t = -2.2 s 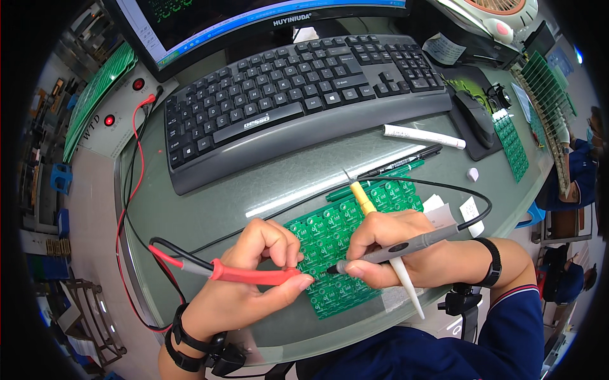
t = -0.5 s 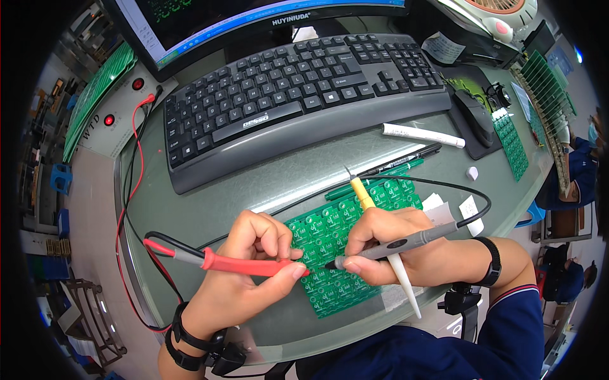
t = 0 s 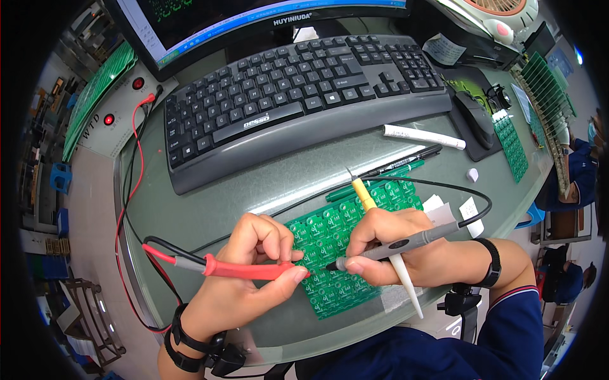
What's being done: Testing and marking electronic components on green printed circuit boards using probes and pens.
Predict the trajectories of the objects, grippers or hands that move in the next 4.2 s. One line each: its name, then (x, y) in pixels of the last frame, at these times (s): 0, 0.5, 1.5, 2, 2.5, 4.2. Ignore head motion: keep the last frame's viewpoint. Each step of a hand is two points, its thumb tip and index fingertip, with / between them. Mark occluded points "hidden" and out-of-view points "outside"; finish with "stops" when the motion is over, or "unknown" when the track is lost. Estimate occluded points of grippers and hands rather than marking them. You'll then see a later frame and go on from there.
gray test probe: (395, 247) (398, 256) (393, 257) (394, 258) (396, 264) (400, 282)
white and yellow craft knife: (387, 242) (389, 252) (385, 253) (386, 253) (385, 255) (387, 265)
right hand: (349, 269)/(363, 253) (352, 285)/(364, 267) (348, 286)/(359, 266) (349, 285)/(360, 266) (350, 288)/(360, 271) (348, 291)/(359, 279)

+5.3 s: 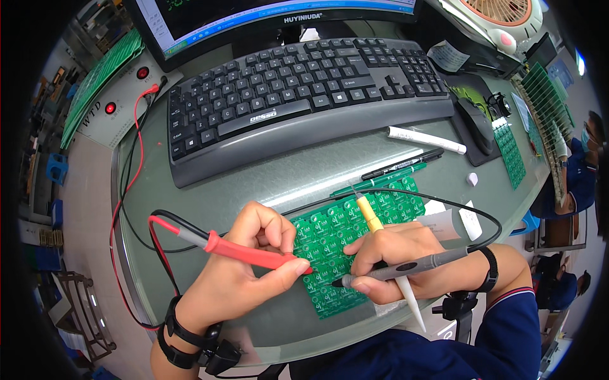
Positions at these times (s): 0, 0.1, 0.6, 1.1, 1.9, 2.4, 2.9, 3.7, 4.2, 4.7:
red test probe: (244, 254) (244, 254) (244, 255) (225, 244) (230, 251) (230, 251) (235, 252) (242, 254) (247, 261) (248, 263)
gray test probe: (403, 268) (403, 268) (402, 269) (400, 272) (403, 258) (402, 254) (399, 254) (411, 255) (407, 263) (405, 263)
white and yellow craft knife: (392, 258) (392, 259) (390, 260) (390, 259) (393, 245) (392, 244) (389, 245) (398, 250) (393, 256) (392, 254)
left hand: (305, 267)/(276, 240) (304, 266)/(276, 241) (304, 265)/(273, 241) (284, 244)/(251, 222) (294, 249)/(262, 228) (293, 249)/(262, 229) unknown
right hand: (352, 288)/(367, 271) (352, 287)/(367, 272) (351, 288)/(366, 273) (351, 289)/(364, 274) (351, 278)/(365, 257) (349, 276)/(363, 254) (347, 274)/(363, 252) (359, 281)/(373, 264) (356, 286)/(371, 269) (355, 283)/(369, 267)

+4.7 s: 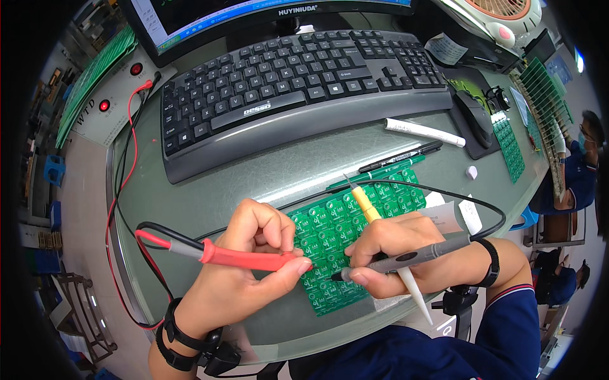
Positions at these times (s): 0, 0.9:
gray test probe: (404, 258) (368, 207)
white and yellow craft knife: (391, 249) (380, 218)
right hand: (353, 279)/(368, 263) (335, 242)/(345, 220)

